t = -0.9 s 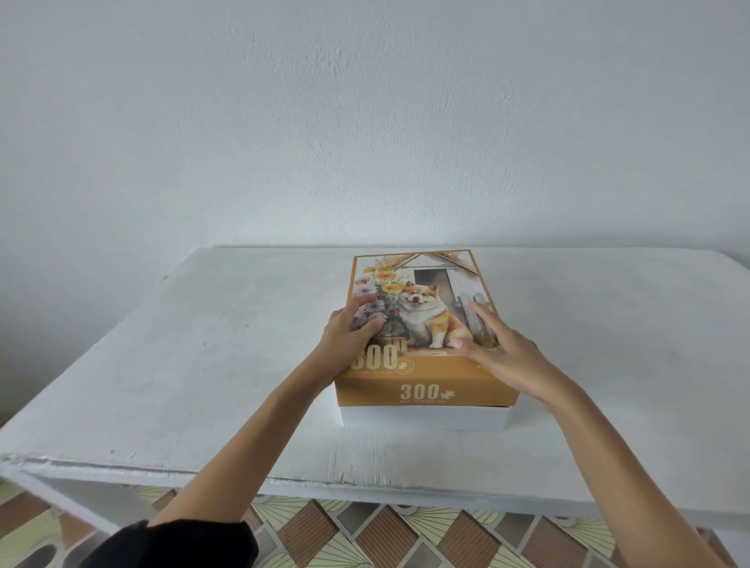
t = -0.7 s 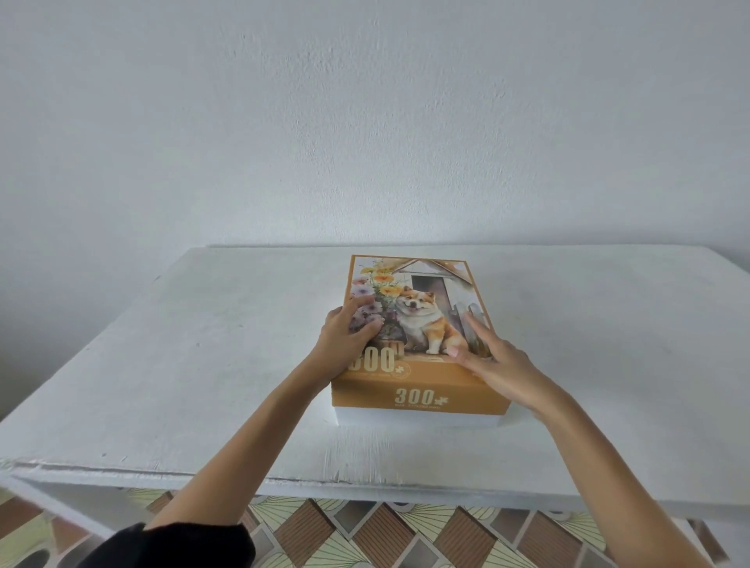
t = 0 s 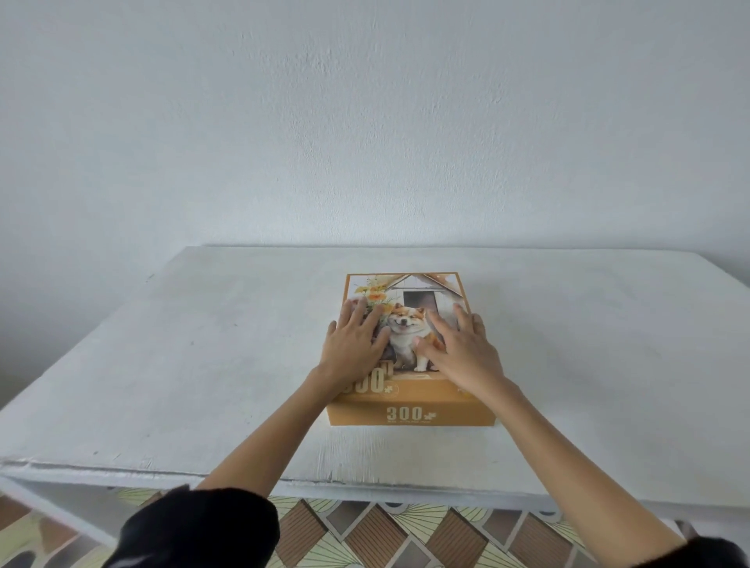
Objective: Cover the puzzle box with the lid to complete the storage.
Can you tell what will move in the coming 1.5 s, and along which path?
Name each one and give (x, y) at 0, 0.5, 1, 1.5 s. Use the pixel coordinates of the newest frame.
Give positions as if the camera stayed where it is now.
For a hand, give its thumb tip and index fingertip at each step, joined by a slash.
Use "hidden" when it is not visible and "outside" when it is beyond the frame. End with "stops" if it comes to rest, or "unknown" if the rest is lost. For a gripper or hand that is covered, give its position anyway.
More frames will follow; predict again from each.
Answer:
orange puzzle box lid with dog picture: (409, 344) (407, 347) (405, 336) (401, 280)
left hand: (386, 326)/(379, 300) (405, 357)/(399, 322) (396, 345)/(397, 333) (394, 285)/(395, 279)
right hand: (416, 336)/(429, 304) (418, 351)/(428, 316) (429, 351)/(426, 336) (421, 284)/(417, 272)

